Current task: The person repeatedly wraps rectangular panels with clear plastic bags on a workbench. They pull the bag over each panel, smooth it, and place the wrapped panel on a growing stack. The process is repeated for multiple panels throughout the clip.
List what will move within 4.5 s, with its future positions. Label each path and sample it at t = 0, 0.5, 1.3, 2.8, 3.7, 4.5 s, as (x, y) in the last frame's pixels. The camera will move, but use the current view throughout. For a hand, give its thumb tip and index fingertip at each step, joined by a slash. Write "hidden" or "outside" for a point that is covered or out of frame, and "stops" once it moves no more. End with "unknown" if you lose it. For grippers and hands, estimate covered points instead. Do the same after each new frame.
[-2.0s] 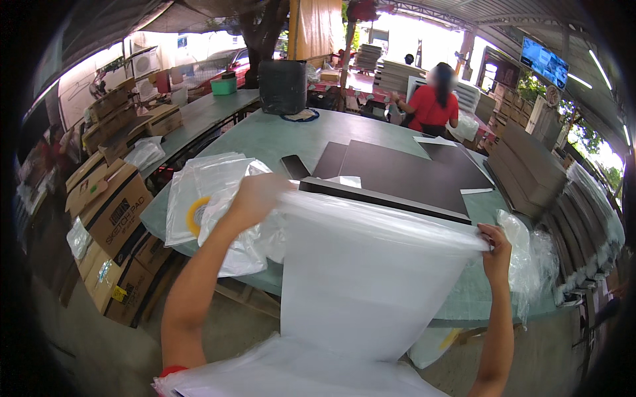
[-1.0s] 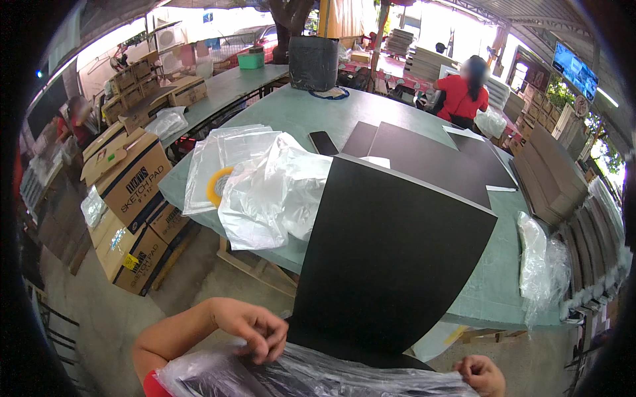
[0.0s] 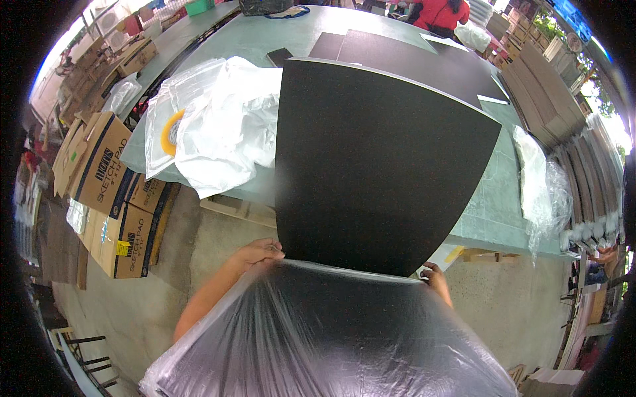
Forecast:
clear plastic bag: (229, 129) (229, 129) (221, 127) (374, 221) (347, 188) (338, 206)
left hand: (282, 258)/(279, 252) (268, 315)/(287, 303) (281, 144)/(277, 143) (308, 173)/(309, 191) (383, 213)/(374, 188) (153, 229)/(152, 223)
right hand: (426, 270)/(425, 263) (469, 296)/(450, 293) (377, 292)/(377, 282) (460, 210)/(439, 194) (390, 203)/(388, 205) (515, 198)/(502, 192)

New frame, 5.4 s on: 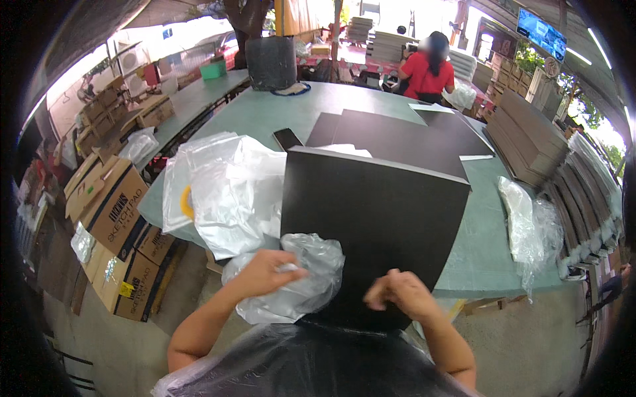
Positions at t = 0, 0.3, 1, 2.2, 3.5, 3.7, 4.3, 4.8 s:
black and white panel: (366, 238) (366, 238) (366, 238) (366, 238) (365, 248) (363, 255) (363, 271) (354, 351)
clear plastic bag: (290, 280) (303, 285) (288, 256) (341, 287) (375, 190) (371, 213) (367, 260) (364, 356)
left hand: (300, 275)/(294, 271) (336, 309)/(334, 300) (308, 275)/(301, 253) (284, 266)/(284, 261) (274, 173)/(289, 146) (262, 195)/(280, 165) (256, 268)/(262, 258) (236, 370)/(267, 362)
right hand: (391, 271)/(378, 295) (351, 283)/(350, 284) (381, 299)/(383, 296) (426, 333)/(428, 323) (473, 200)/(467, 179) (478, 219)/(477, 191) (465, 294)/(458, 272) (442, 336)/(431, 334)

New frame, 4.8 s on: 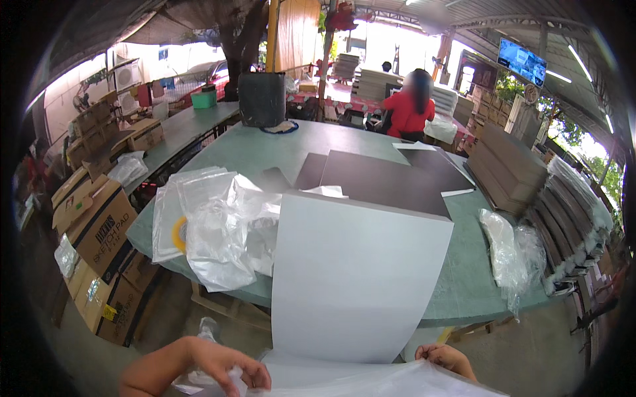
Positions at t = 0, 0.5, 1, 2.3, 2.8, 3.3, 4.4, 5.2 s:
black and white panel: (348, 379) outside (340, 391) stops
clear plastic bag: (358, 383) outside (339, 391) stops
clear plastic bag: (202, 357) (202, 357) (202, 357) (326, 319) (320, 318) (325, 331) (319, 324) (364, 313)
left hand: outside/(264, 390) (275, 346)/(275, 338) outside/(309, 396) (307, 295)/(306, 285) (305, 298)/(303, 290) (348, 332)/(349, 312) (335, 325)/(328, 326) (357, 327)/(352, 333)
right hand: (431, 362)/(420, 361) (414, 355)/(409, 356) (441, 396)/outside (367, 334)/(364, 326) (351, 333)/(352, 325) (349, 318)/(365, 330) (364, 305)/(361, 317) (385, 320)/(377, 314)

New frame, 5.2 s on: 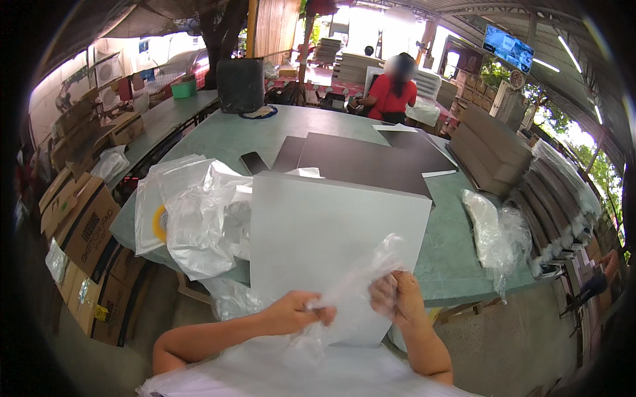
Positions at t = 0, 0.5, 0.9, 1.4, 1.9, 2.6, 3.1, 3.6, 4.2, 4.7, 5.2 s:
black and white panel: (333, 253) (333, 253) (333, 253) (333, 253) (327, 262) (357, 274) (313, 298) (321, 386) stops
clear plastic bag: (343, 293) (297, 350) (325, 299) (321, 310) (321, 211) (365, 227) (316, 294) (321, 386) stops
clear plastic bag: hidden hidden hidden hidden (220, 276) (220, 276) (229, 294) (245, 321) (264, 330) (308, 287) (313, 312)
left hand: (337, 307)/(333, 315) (266, 337)/(283, 339) (245, 275)/(245, 274) (237, 296)/(234, 290) (218, 191)/(225, 174) (228, 201)/(242, 179) (240, 282)/(240, 270) (293, 337)/(305, 330) (326, 315)/(321, 306) (304, 292)/(298, 278) (297, 304)/(292, 284)
right hand: (365, 301)/(357, 295) (376, 349)/(360, 336) (417, 329)/(411, 325) (402, 332)/(399, 324) (429, 236)/(420, 214) (462, 246)/(462, 228) (382, 344)/(375, 337) (399, 325)/(390, 326) (330, 360)/(330, 347) (332, 321)/(329, 304) (350, 300)/(345, 297)

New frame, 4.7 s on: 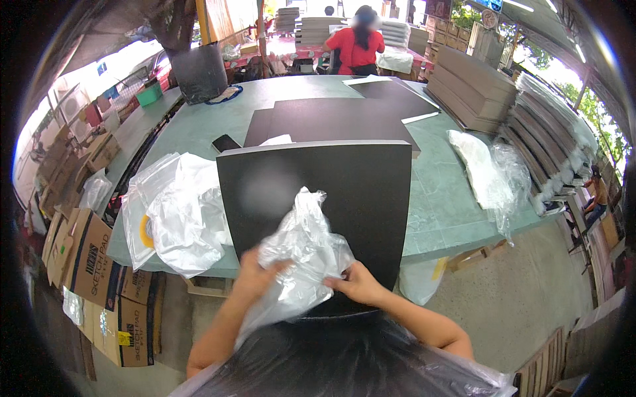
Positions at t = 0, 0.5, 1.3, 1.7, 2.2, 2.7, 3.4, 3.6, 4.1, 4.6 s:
clear plastic bag: (296, 263) (307, 288) (317, 298) (277, 287) (294, 316) (308, 306) (312, 289) (315, 286) (284, 260) (317, 281)
left hand: (292, 270)/(284, 256) (289, 283)/(280, 263) (292, 289)/(294, 279) (152, 267)/(154, 269) outside (323, 328)/(348, 302) (304, 284)/(300, 278) (316, 290)/(313, 281) (265, 266)/(264, 241) (264, 246)/(266, 254)
right hand: (327, 294)/(322, 277) (340, 270)/(336, 267) (363, 239)/(353, 253) (405, 253)/(399, 254) (370, 278)/(370, 280) (353, 295)/(352, 296) (354, 267)/(350, 284) (340, 283)/(345, 293) (358, 308)/(361, 305) (412, 239)/(400, 257)

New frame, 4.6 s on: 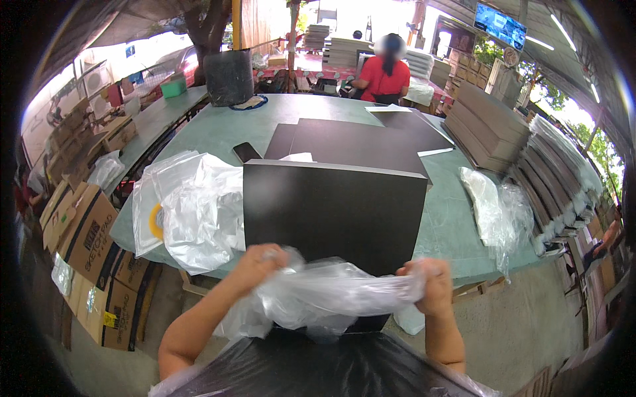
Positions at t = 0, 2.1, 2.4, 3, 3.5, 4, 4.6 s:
black and white panel: (330, 238) (330, 238) (330, 238) (330, 238) (330, 238) (330, 238) (319, 259)
clear plastic bag: (328, 293) (351, 270) (334, 251) (314, 313) (346, 280) (303, 243) (331, 231)
left hand: (280, 254)/(279, 262) (295, 345)/(302, 332) (238, 264)/(236, 260) (253, 266)/(256, 260) (254, 303)/(256, 297) (218, 231)/(220, 233) (216, 225)/(234, 197)
right hand: (421, 263)/(408, 278) (415, 267)/(409, 243) (389, 303)/(393, 263) (427, 340)/(413, 338) (407, 280)/(395, 266) (427, 229)/(426, 212) (464, 232)/(452, 205)

